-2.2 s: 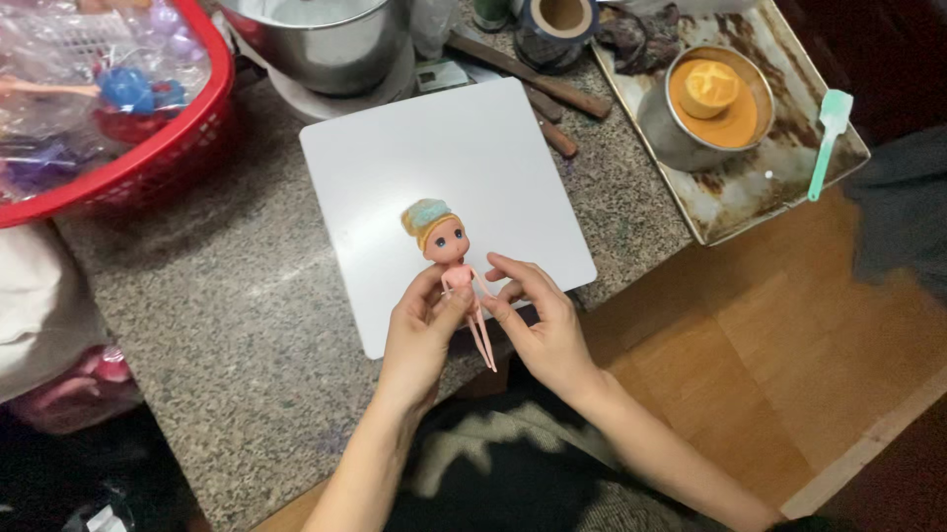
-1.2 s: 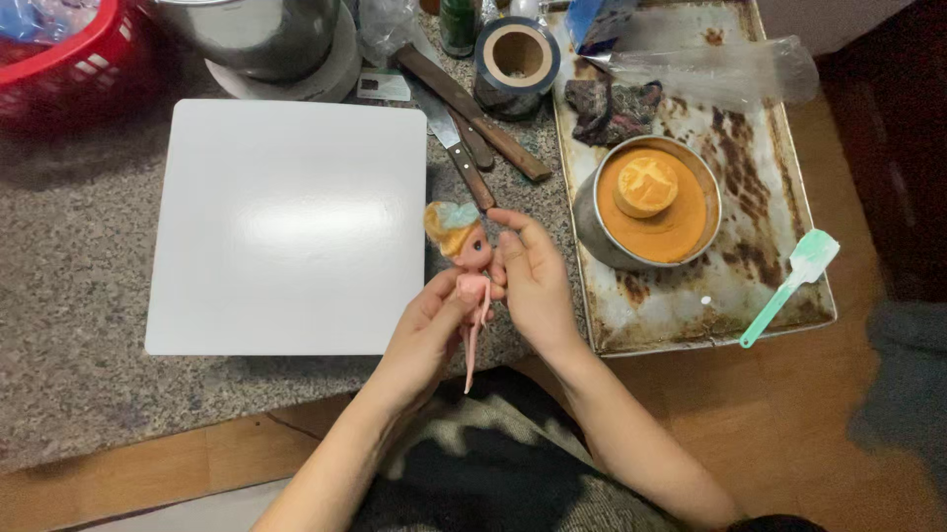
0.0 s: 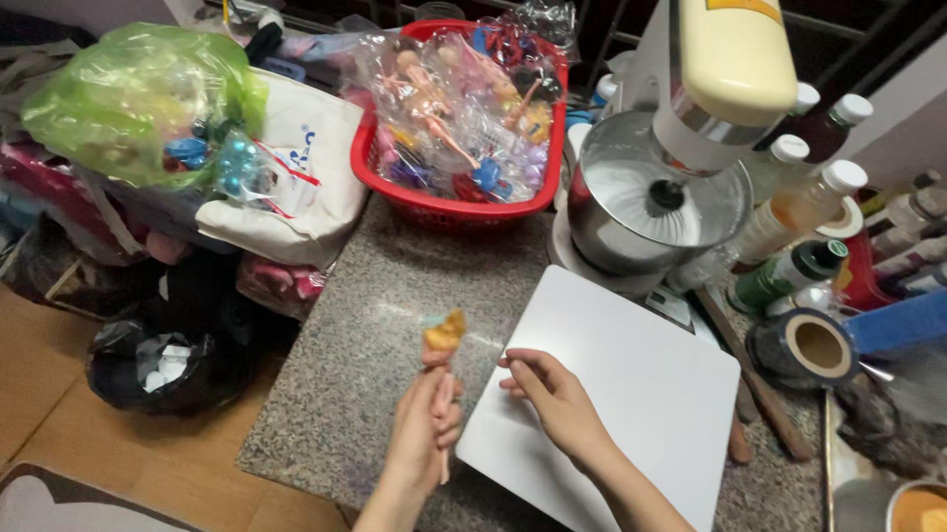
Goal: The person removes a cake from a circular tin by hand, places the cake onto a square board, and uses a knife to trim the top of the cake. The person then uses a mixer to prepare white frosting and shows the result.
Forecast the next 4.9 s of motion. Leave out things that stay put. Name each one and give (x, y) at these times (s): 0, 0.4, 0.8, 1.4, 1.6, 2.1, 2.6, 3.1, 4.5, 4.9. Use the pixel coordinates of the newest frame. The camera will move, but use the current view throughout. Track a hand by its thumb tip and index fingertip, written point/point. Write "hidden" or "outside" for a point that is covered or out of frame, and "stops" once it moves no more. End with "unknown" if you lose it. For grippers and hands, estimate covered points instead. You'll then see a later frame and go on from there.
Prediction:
orange-haired doll with pale blue hair patch: (441, 377) (301, 316) (319, 305) (378, 303) (362, 316) (353, 376) (361, 383) (353, 390) (385, 363) (381, 362)
clear plastic doll bag: (419, 103) (412, 79) (384, 116) (434, 288) (409, 304) (388, 347) (390, 345) (388, 347) (360, 328) (360, 328)
orange-haired doll with blue bow: hidden hidden (397, 138) (437, 312) (417, 329) (403, 362) (407, 372) (419, 388) (463, 336) (458, 338)
brown-haired doll with white ribbon: hidden hidden hidden (412, 215) (387, 237) (368, 296) stops
left hand: (436, 372)/(448, 378) (308, 328)/(321, 327) (324, 316)/(336, 320) (393, 306)/(412, 301) (384, 322)/(414, 320) (371, 364)/(394, 357) (376, 371)/(392, 372) (365, 382)/(376, 388) (435, 419)/(396, 378) (399, 392)/(377, 357)
right hand: (519, 367)/(507, 359) (427, 169)/(439, 130) (396, 210)/(396, 196) (439, 396)/(423, 377) (428, 416)/(404, 390) (425, 382)/(419, 360) (423, 399)/(435, 390) (436, 396)/(443, 402) (489, 366)/(479, 378) (469, 373)/(457, 384)

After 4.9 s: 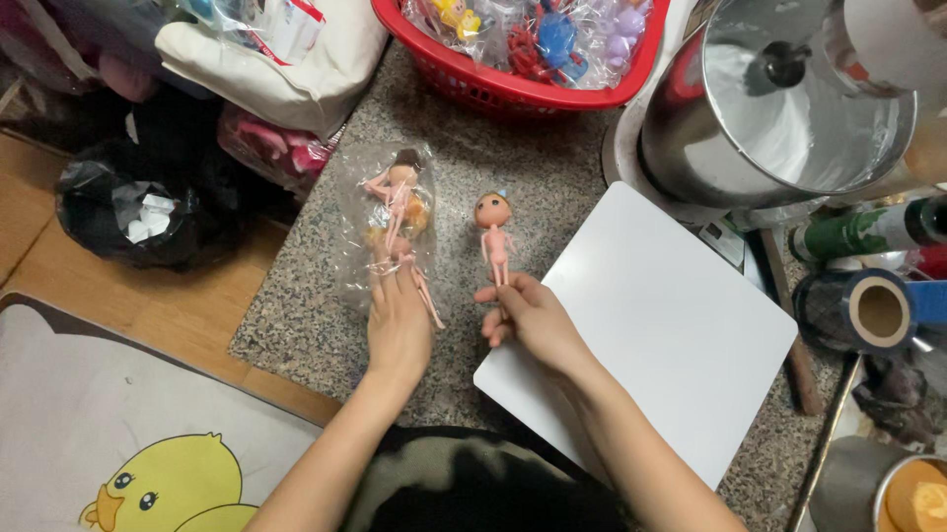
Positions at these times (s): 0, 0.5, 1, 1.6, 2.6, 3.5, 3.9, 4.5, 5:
orange-haired doll with pale blue hair patch: (405, 266) (403, 260) (384, 249) stops
orange-haired doll with blue bow: (496, 242) (466, 254) (415, 295) (490, 274) (452, 262) (511, 260) (530, 219) (526, 215) (520, 222)
brown-haired doll with white ribbon: (398, 195) (398, 195) (398, 195) (393, 188) (316, 327) (457, 294) (484, 293) (481, 276) (484, 281)
left hand: (416, 290)/(396, 246) (421, 298)/(411, 277) (384, 266)/(401, 253) (388, 255)/(370, 216) (300, 381)/(316, 381) (429, 347)/(442, 355) (445, 352)/(458, 364) (434, 339)/(449, 345) (430, 340)/(446, 343)
right hand: (502, 286)/(484, 294) (481, 308)/(466, 305) (463, 342)/(453, 345) (475, 306)/(487, 274) (443, 298)/(460, 269) (480, 291)/(467, 275) (493, 260)/(488, 267) (543, 242)/(498, 236) (508, 261)/(489, 260)

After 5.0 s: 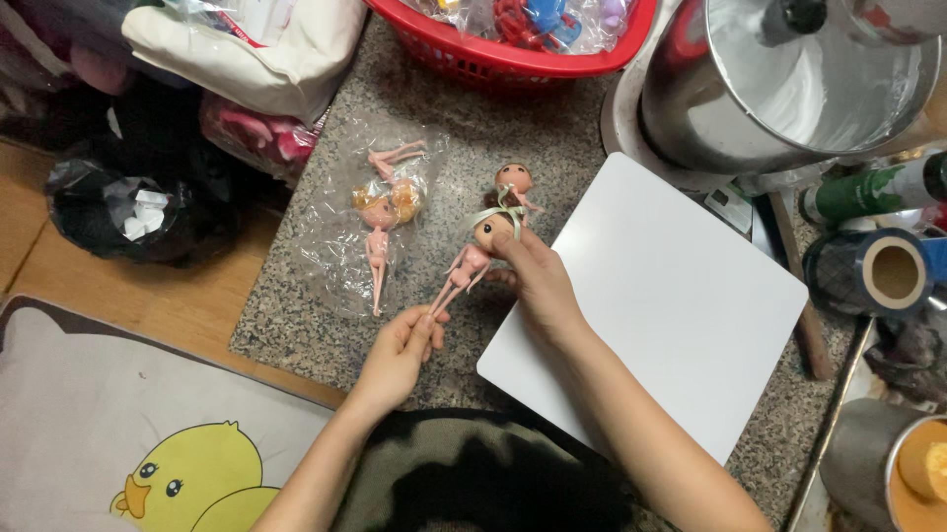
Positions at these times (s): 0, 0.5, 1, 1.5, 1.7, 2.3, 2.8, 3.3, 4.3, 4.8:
orange-haired doll with blue bow: (513, 194) (509, 202) (515, 179) (520, 153) (506, 164) (502, 182) (494, 191) (501, 197) (547, 206) (520, 175)
brown-haired doll with white ribbon: (475, 259) (471, 265) (526, 231) (551, 228) (547, 238) (553, 251) (552, 256) (552, 253) (469, 226) (494, 185)
blonde doll with cream ribbon: hidden hidden outside outside outside outside (490, 78) (435, 122) (439, 228) (466, 170)
left hand: (431, 321)/(448, 323) (429, 326)/(446, 327) (462, 286)/(459, 297) outside outside outside (420, 113)/(421, 101) (378, 160)/(380, 150) (468, 288)/(468, 273) (479, 233)/(480, 217)
right hand: (503, 235)/(484, 236) (504, 252)/(479, 242) (560, 190)/(528, 202) (605, 171)/(542, 197) (585, 176)/(538, 200) (559, 198)/(537, 200) (551, 208)/(532, 205) (582, 190)/(539, 226) (493, 192)/(500, 182) (504, 218)/(503, 194)

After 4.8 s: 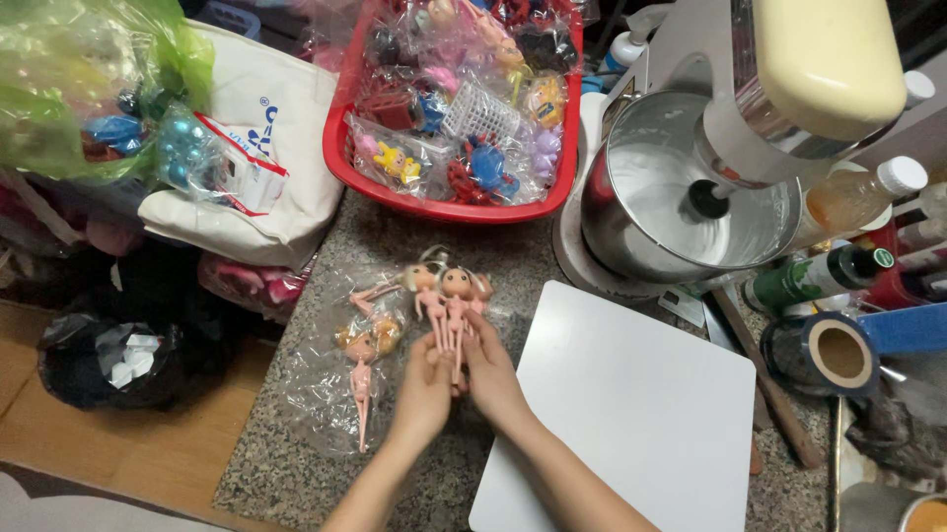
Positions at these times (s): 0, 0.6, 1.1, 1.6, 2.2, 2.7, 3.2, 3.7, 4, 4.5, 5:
orange-haired doll with blue bow: (478, 299) (500, 276) (527, 248) (405, 131) (400, 85) stops
brown-haired doll with white ribbon: (457, 310) (463, 288) (453, 254) (380, 168) (377, 115) stops
blonde doll with cream ribbon: (431, 301) (449, 278) (421, 261) (347, 161) (363, 114) stops
blonde doll with yellow-green ribbon: (487, 28) (487, 28) (487, 28) (487, 28) (487, 28) (462, 11) outside (478, 250) (497, 317) (507, 340) (497, 350)
left hand: (448, 357)/(447, 342) (479, 348)/(458, 302) (440, 292)/(451, 284) (406, 163)/(426, 165) (462, 75)/(462, 30) (479, 54)/(480, 32) (508, 23)/outside (520, 253)/(494, 215) (538, 320)/(511, 280) (494, 317)/(512, 314) (497, 323)/(500, 309)
right hand: (468, 340)/(465, 318) (475, 314)/(471, 292) (480, 325)/(477, 262) (445, 294)/(434, 268) (505, 273)/(496, 265) (497, 277)/(489, 273) (502, 279)/(493, 275) (513, 284)/(506, 275) (569, 303)/(542, 279) (518, 326)/(522, 311) (541, 318)/(505, 310)

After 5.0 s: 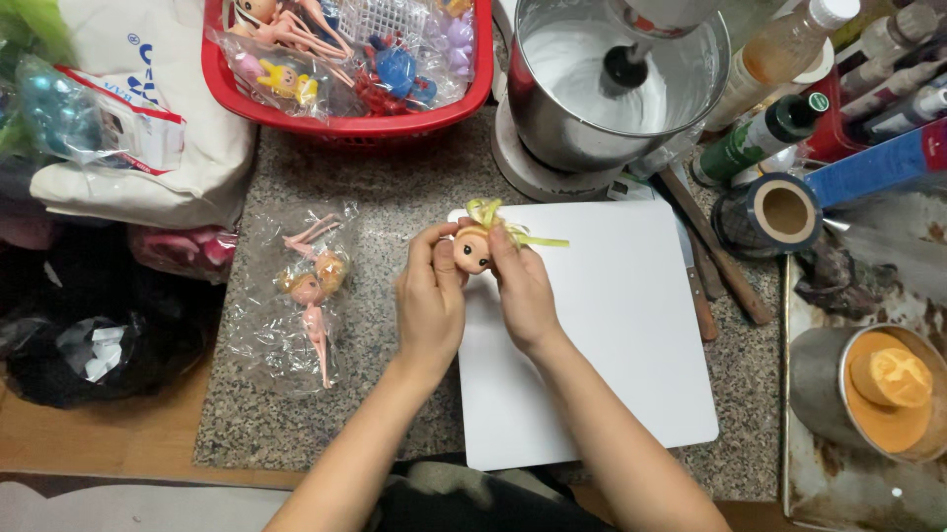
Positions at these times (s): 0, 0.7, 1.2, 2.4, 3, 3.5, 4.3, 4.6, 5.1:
blonde doll with cream ribbon: (258, 27) (258, 27) (258, 27) (258, 27) (279, 28) (314, 170) (401, 235) (414, 238) (414, 244)
blonde doll with yellow-green ribbon: (459, 270) (445, 275) (445, 275) (277, 311) (276, 265) (266, 220) (325, 272) (333, 285) (339, 289)
left hand: (451, 242)/(455, 228) (475, 265)/(448, 225) (476, 274)/(441, 226) (301, 284)/(310, 285) (298, 237)/(318, 246) (319, 192)/(308, 173) (359, 259)/(352, 224) (364, 276)/(358, 262) (369, 280)/(365, 268)
right hand: (499, 229)/(463, 227) (542, 213)/(521, 204) (509, 231)/(503, 209) (355, 83)/(348, 66) (336, 70)/(336, 67) (374, 211)/(366, 205) (407, 251)/(400, 240) (416, 252)/(413, 239) (418, 257)/(415, 240)

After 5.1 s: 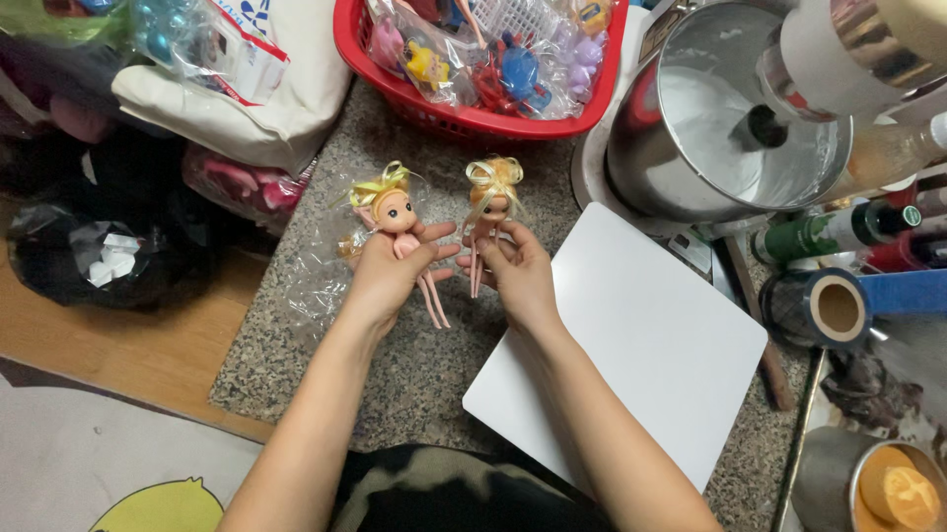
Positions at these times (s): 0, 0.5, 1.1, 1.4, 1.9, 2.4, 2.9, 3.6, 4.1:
orange-haired doll with blue bow: (468, 15) (468, 15) outside outside (445, 211) (448, 218) (444, 221) (450, 231) (448, 217)
blonde doll with cream ribbon: (487, 228) (435, 237) (393, 187) (370, 183) (395, 202) (399, 209) (402, 217) (407, 227) (385, 217)
blonde doll with yellow-green ribbon: (407, 244) (407, 242) (364, 206) (348, 204) (369, 206) (377, 223) (379, 233) (383, 241) (365, 238)
left hand: (432, 246)/(431, 233) (441, 236)/(446, 224) (403, 191)/(406, 178) (391, 184)/(393, 176) (423, 209)/(411, 169) (431, 220)/(423, 190) (426, 232)/(420, 208) (429, 227)/(416, 210) (408, 221)/(395, 198)
right hand: (484, 241)/(483, 224) (440, 256)/(439, 232) outside (495, 42)/(494, 25) (459, 242)/(452, 221) (451, 238)/(444, 217) (446, 239)/(443, 213) (439, 248)/(440, 223) (439, 241)/(434, 224)

